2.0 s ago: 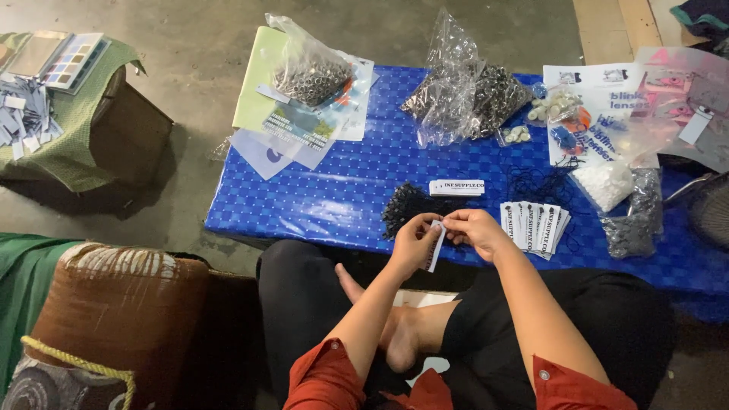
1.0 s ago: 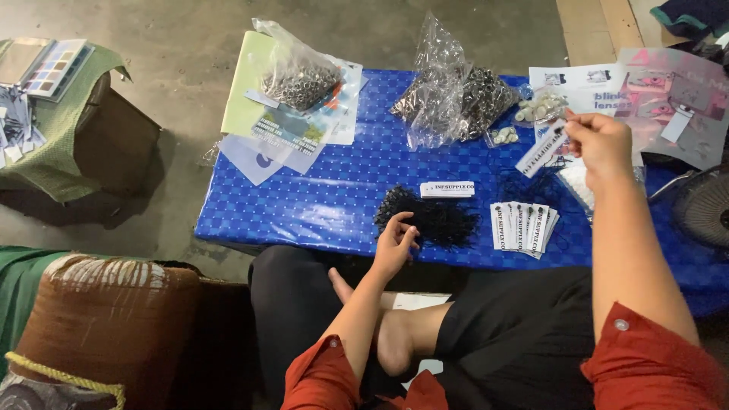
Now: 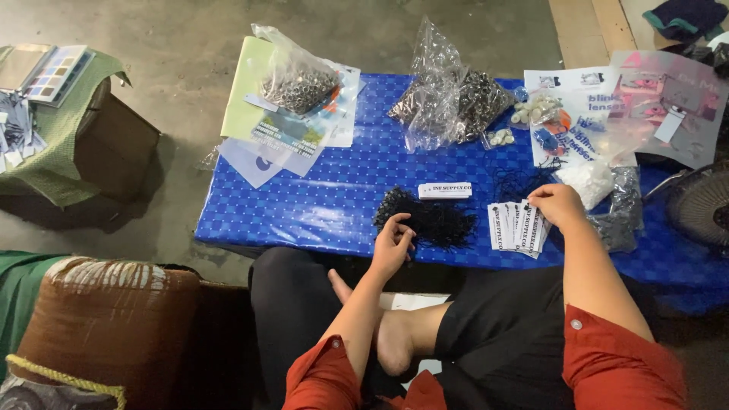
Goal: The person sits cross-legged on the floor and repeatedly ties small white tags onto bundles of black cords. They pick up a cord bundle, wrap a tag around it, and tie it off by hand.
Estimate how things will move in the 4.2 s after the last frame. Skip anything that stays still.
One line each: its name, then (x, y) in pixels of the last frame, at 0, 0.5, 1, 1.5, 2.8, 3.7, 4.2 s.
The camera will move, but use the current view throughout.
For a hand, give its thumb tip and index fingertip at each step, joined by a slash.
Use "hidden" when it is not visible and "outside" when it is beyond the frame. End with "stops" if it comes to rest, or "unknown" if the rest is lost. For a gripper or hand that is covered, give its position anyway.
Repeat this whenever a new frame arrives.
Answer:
white printed tag: (445, 190) (445, 190) (445, 190) (445, 190) (445, 190) (438, 185) (365, 217)
left hand: (409, 232)/(408, 217) (409, 234)/(409, 218) (410, 233)/(410, 219) (409, 233)/(410, 219) (409, 233)/(410, 220) (402, 222)/(404, 210) (353, 214)/(355, 198)
right hand: (528, 202)/(527, 198) (527, 202)/(525, 200) (522, 205)/(520, 203) (524, 197)/(523, 195) (474, 199)/(469, 183) (458, 199)/(456, 184) (424, 224)/(424, 222)

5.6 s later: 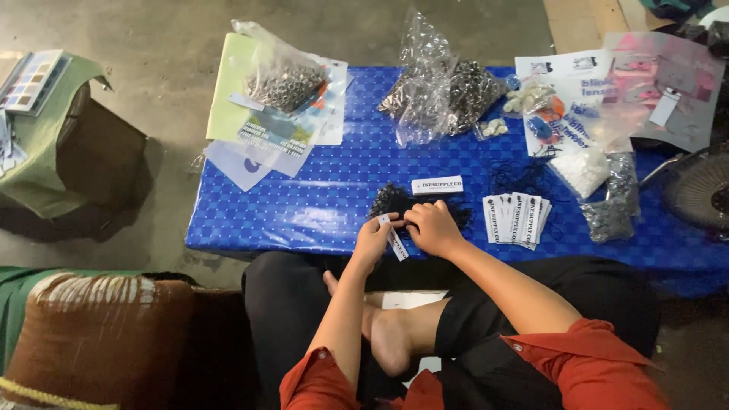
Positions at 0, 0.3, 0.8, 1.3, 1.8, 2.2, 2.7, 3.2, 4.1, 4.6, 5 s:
white printed tag: (393, 238) (398, 242) (400, 249) (397, 240) (386, 235) (381, 233) (395, 240) (365, 228) (385, 234) (393, 237) (394, 236)
thin black cord: hidden (407, 219) (420, 199) (429, 203) (402, 224) (406, 226) (407, 220) (399, 214) (404, 205) (407, 214) (408, 215)
left hand: (388, 228)/(398, 217) (396, 230)/(405, 222) (401, 231)/(407, 222) (400, 220)/(412, 217) (387, 210)/(391, 206) (386, 206)/(388, 199) (409, 217)/(411, 212) (369, 201)/(371, 200) (397, 210)/(397, 209) (404, 212)/(407, 212) (406, 219)/(406, 210)
right hand: (410, 227)/(410, 226) (410, 218)/(411, 221) (456, 159)/(460, 155) (456, 191)/(461, 190) (415, 233)/(414, 233) (414, 231)/(418, 233) (414, 229)/(417, 233) (427, 228)/(434, 228) (418, 218)/(407, 196) (409, 222)/(407, 219) (411, 220)/(407, 219)

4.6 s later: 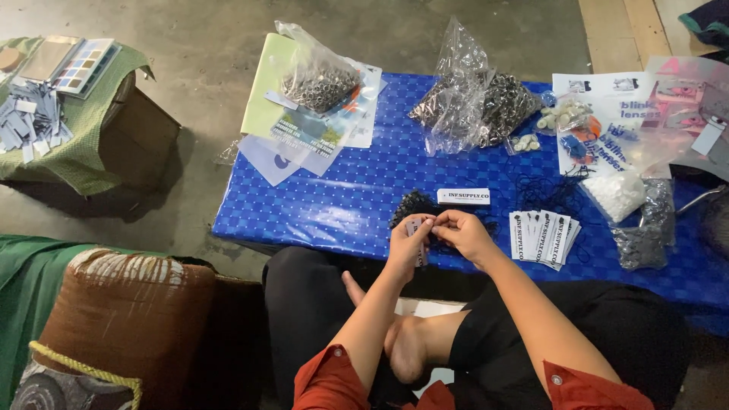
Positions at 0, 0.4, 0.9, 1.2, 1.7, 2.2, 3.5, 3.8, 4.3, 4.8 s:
white printed tag: (417, 243) (418, 242) (421, 235) (425, 230) (430, 234) (425, 241) (417, 247) (414, 248) (415, 249) (424, 254)
thin black cord: (433, 221) (434, 222) (434, 219) (436, 219) (439, 220) (435, 230) (458, 238) (455, 238) (459, 234) (465, 232)
left hand: (430, 219)/(433, 220) (431, 226)/(432, 217) (426, 233)/(426, 217) (432, 233)/(427, 217) (437, 236)/(434, 223) (432, 248)/(429, 234) (416, 251)/(419, 244) (414, 252)/(413, 243) (418, 255)/(416, 245) (424, 260)/(425, 237)
right hand: (433, 230)/(432, 227) (436, 228)/(432, 227) (439, 218)/(435, 222) (438, 220)/(436, 229) (443, 222)/(445, 231) (437, 233)/(430, 233) (512, 222)/(516, 222) (508, 222)/(509, 221) (511, 213)/(513, 213) (502, 224)/(497, 216)

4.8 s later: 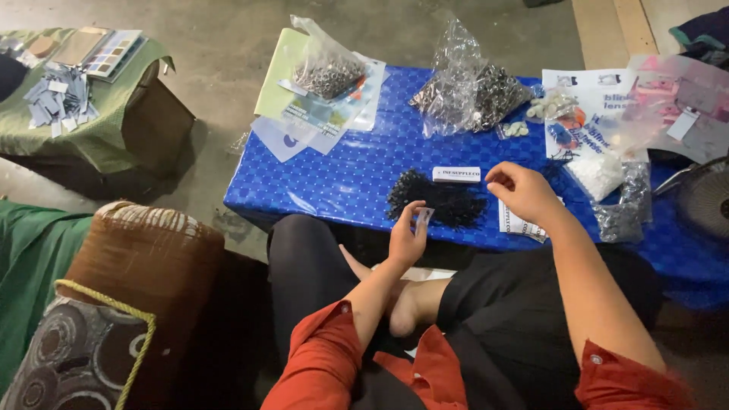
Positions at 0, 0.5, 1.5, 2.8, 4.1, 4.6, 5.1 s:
white printed tag: (421, 221) (433, 235) (451, 237) (529, 210) (531, 206) (537, 209) (537, 209)
thin black cord: (459, 198) (460, 198) (452, 210) (541, 182) (542, 178) hidden hidden
left hand: (422, 226)/(423, 205) (435, 232)/(441, 206) (453, 234)/(454, 205) (542, 171)/(543, 163) (448, 174)/(450, 162) stops
right hand: (492, 188)/(488, 181) (483, 181)/(487, 156) (452, 217)/(450, 217) (537, 193)/(538, 192) (542, 185)/(548, 185) (543, 180)/(546, 181) (522, 180)/(517, 178)

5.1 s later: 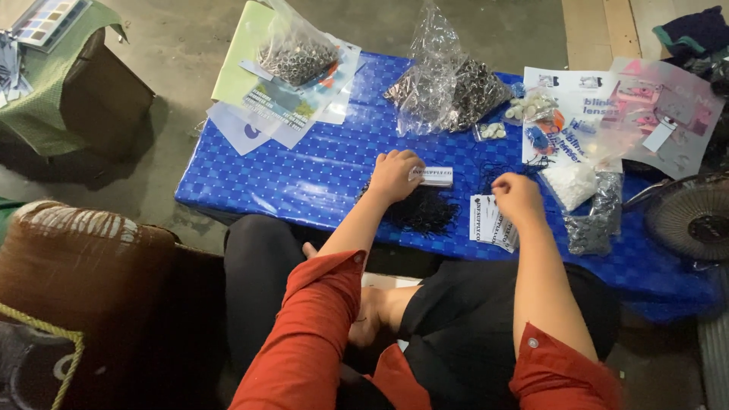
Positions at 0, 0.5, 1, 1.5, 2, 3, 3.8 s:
white printed tag: (431, 174) (399, 198) (399, 219) (391, 220) (406, 215) (388, 211) (387, 206)
thin black cord: hidden (445, 219) (450, 213) (458, 205) (422, 216) (416, 208) (409, 208)
left hand: (420, 181)/(422, 168) (396, 202)/(393, 203) (399, 228)/(391, 226) (390, 229)/(402, 231) (419, 218)/(423, 211) (400, 215)/(405, 212) (391, 227)/(400, 197)
right hand: (496, 191)/(491, 188) (452, 222)/(464, 227) (458, 214)/(464, 226) (465, 203)/(466, 210) (424, 226)/(422, 227) (432, 227)/(425, 203) (415, 212)/(417, 219)

